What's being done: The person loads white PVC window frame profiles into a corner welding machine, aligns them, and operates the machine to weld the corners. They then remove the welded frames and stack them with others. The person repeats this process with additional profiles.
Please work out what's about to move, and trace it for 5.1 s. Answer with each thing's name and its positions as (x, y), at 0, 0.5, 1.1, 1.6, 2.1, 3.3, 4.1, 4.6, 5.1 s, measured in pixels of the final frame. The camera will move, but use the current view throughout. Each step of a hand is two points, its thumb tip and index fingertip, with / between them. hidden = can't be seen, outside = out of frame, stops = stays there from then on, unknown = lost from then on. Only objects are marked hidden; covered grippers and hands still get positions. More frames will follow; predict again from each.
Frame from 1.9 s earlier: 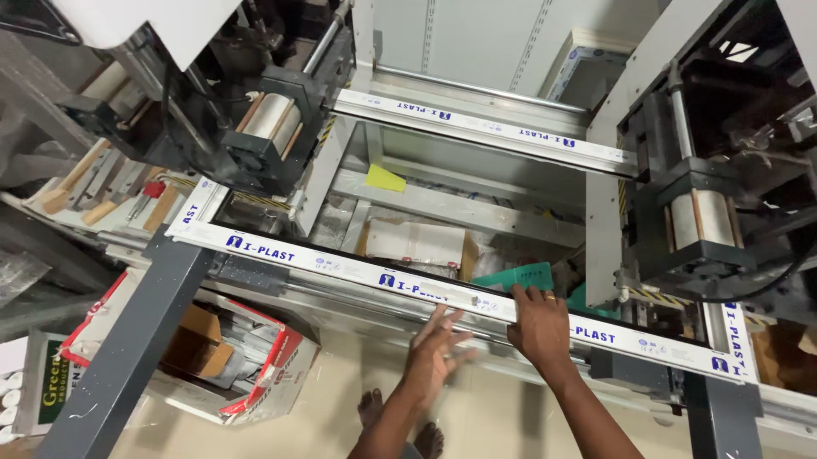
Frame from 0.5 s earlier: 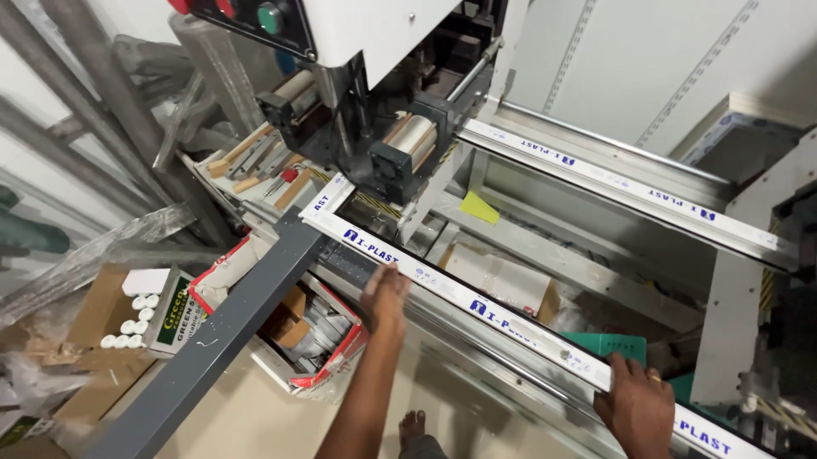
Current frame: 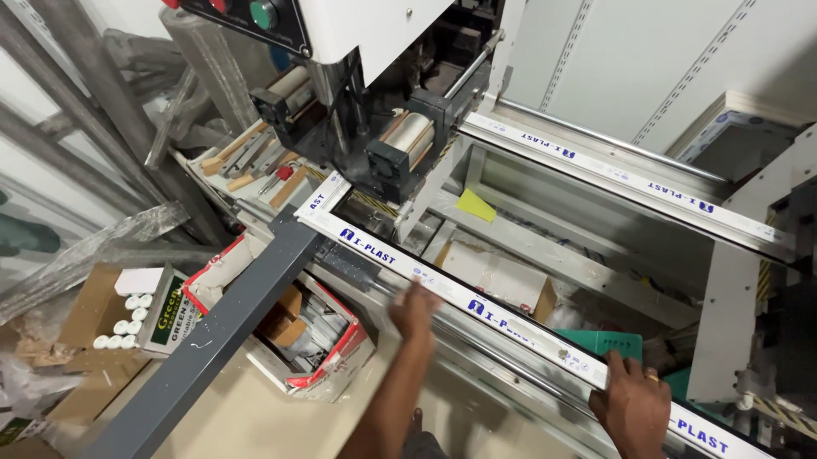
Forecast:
left hand: (417, 278)/(422, 286) (452, 304)/(456, 304) (414, 279)/(422, 288) (421, 279)/(403, 273) (411, 278)/(404, 275) (419, 281)/(415, 280) (438, 278)/(444, 286) (392, 248)/(398, 258) (410, 283)/(399, 279)
right hand: (596, 399)/(611, 361) (597, 400)/(612, 364) (596, 400)/(612, 365) (597, 396)/(611, 360) (612, 393)/(615, 358) (611, 399)/(623, 366) (605, 392)/(616, 364) stops

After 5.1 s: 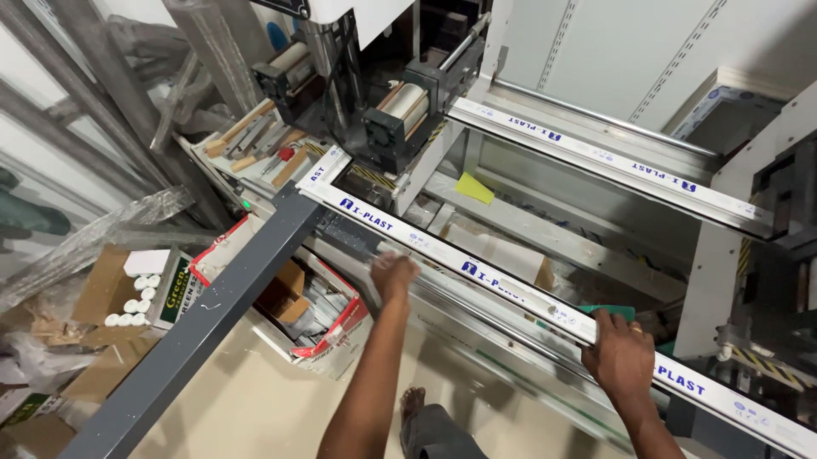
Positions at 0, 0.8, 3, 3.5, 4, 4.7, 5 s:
left hand: (406, 254)/(395, 251) (387, 236)/(390, 240) unknown
right hand: (587, 352)/(599, 318) (590, 346)/(594, 316) outside outside outside outside outside

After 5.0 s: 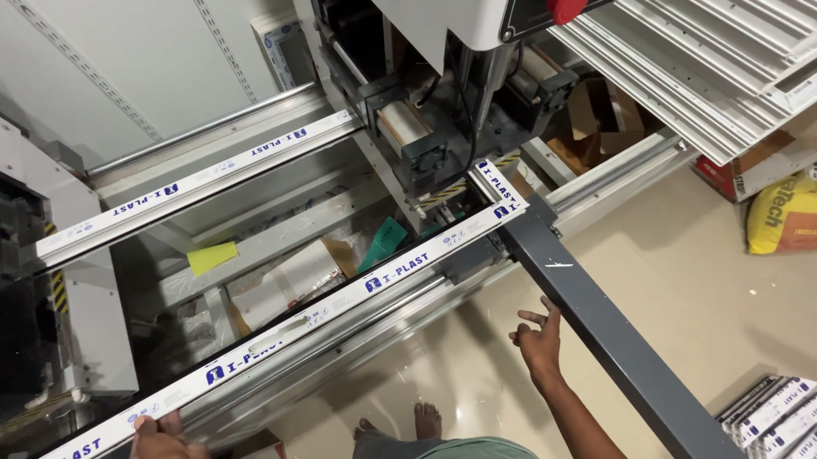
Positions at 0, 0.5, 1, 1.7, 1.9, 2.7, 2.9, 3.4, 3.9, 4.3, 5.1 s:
left hand: (138, 418)/(152, 409) (136, 424)/(171, 408) (160, 418)/(175, 405) outside (145, 419)/(103, 417) (204, 428)/(137, 394) (202, 429)/(136, 394) (196, 432)/(133, 398) (196, 433)/(134, 397) (200, 429)/(139, 394) (204, 424)/(144, 392)
right hand: (524, 329)/(545, 299) (522, 325)/(541, 299) (522, 323)/(540, 295) (368, 337)/(359, 290) (326, 367)/(304, 321) (313, 371)/(277, 335) (306, 371)/(275, 338) (289, 367)/(271, 341) (284, 368)/(268, 344) (285, 361)/(271, 343) (286, 368)/(267, 344)

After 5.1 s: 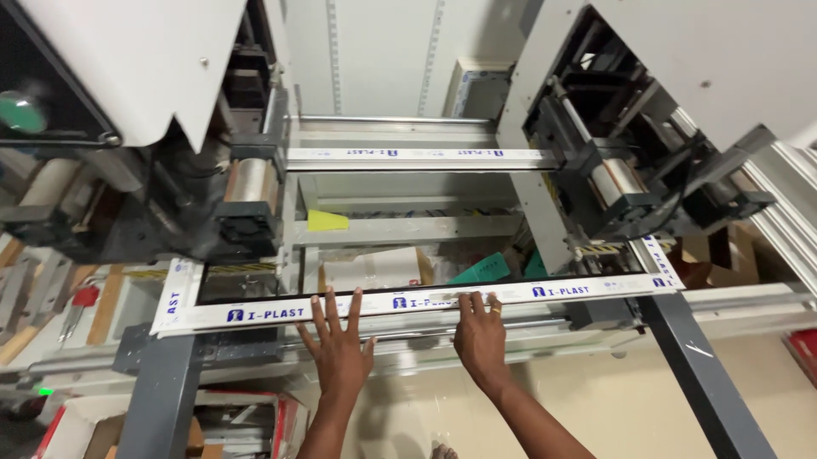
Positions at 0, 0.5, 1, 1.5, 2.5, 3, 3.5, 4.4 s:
right hand: (464, 325)/(461, 298) (472, 322)/(465, 298) (480, 322)/(480, 290) (484, 297)/(470, 268) (477, 291)/(467, 263) (471, 300)/(464, 273) (481, 304)/(470, 301) (433, 315)/(436, 300)

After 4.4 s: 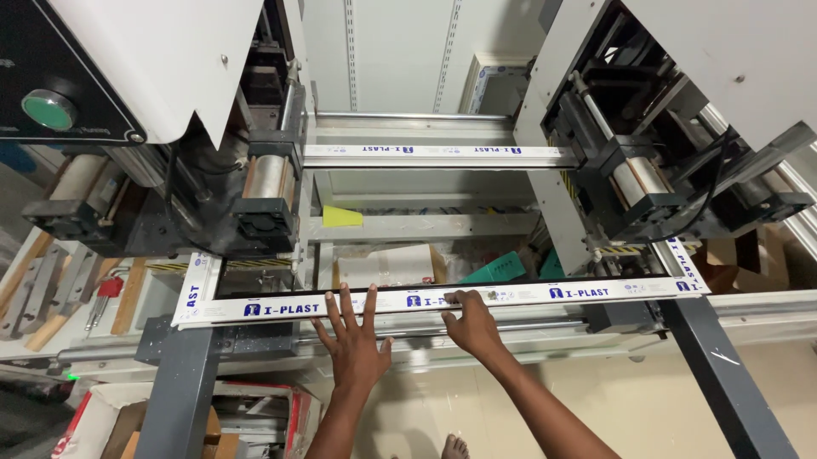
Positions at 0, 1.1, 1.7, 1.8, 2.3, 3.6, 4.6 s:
left hand: (389, 342)/(370, 287) (388, 343)/(370, 288) (382, 346)/(369, 288) (382, 346)/(369, 288) (383, 344)/(365, 288) (287, 283)/(306, 292) (277, 307)/(284, 306)
right hand: (445, 314)/(449, 299) (443, 300)/(443, 288) (452, 297)/(461, 275) (463, 298)/(476, 278) (490, 301)/(503, 289) (576, 269)/(594, 290) (568, 275)/(592, 296)

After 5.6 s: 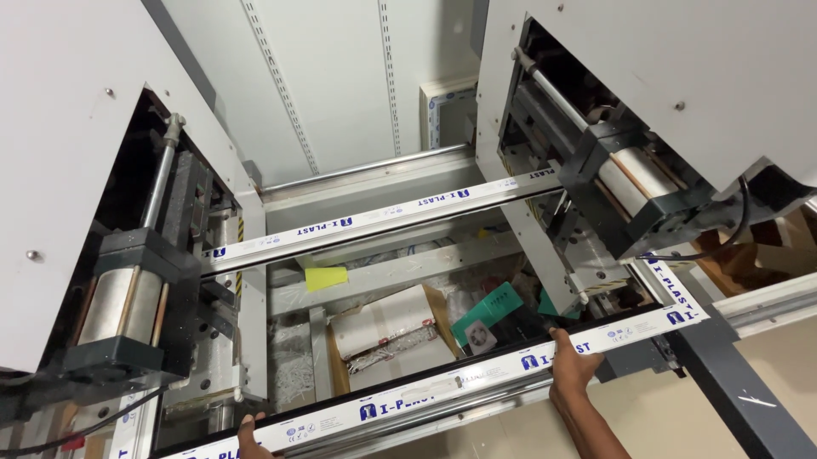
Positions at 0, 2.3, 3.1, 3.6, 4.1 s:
white PVC window frame: (440, 386) outside outside outside outside
right hand: (554, 331)/(586, 342) outside outside outside outside

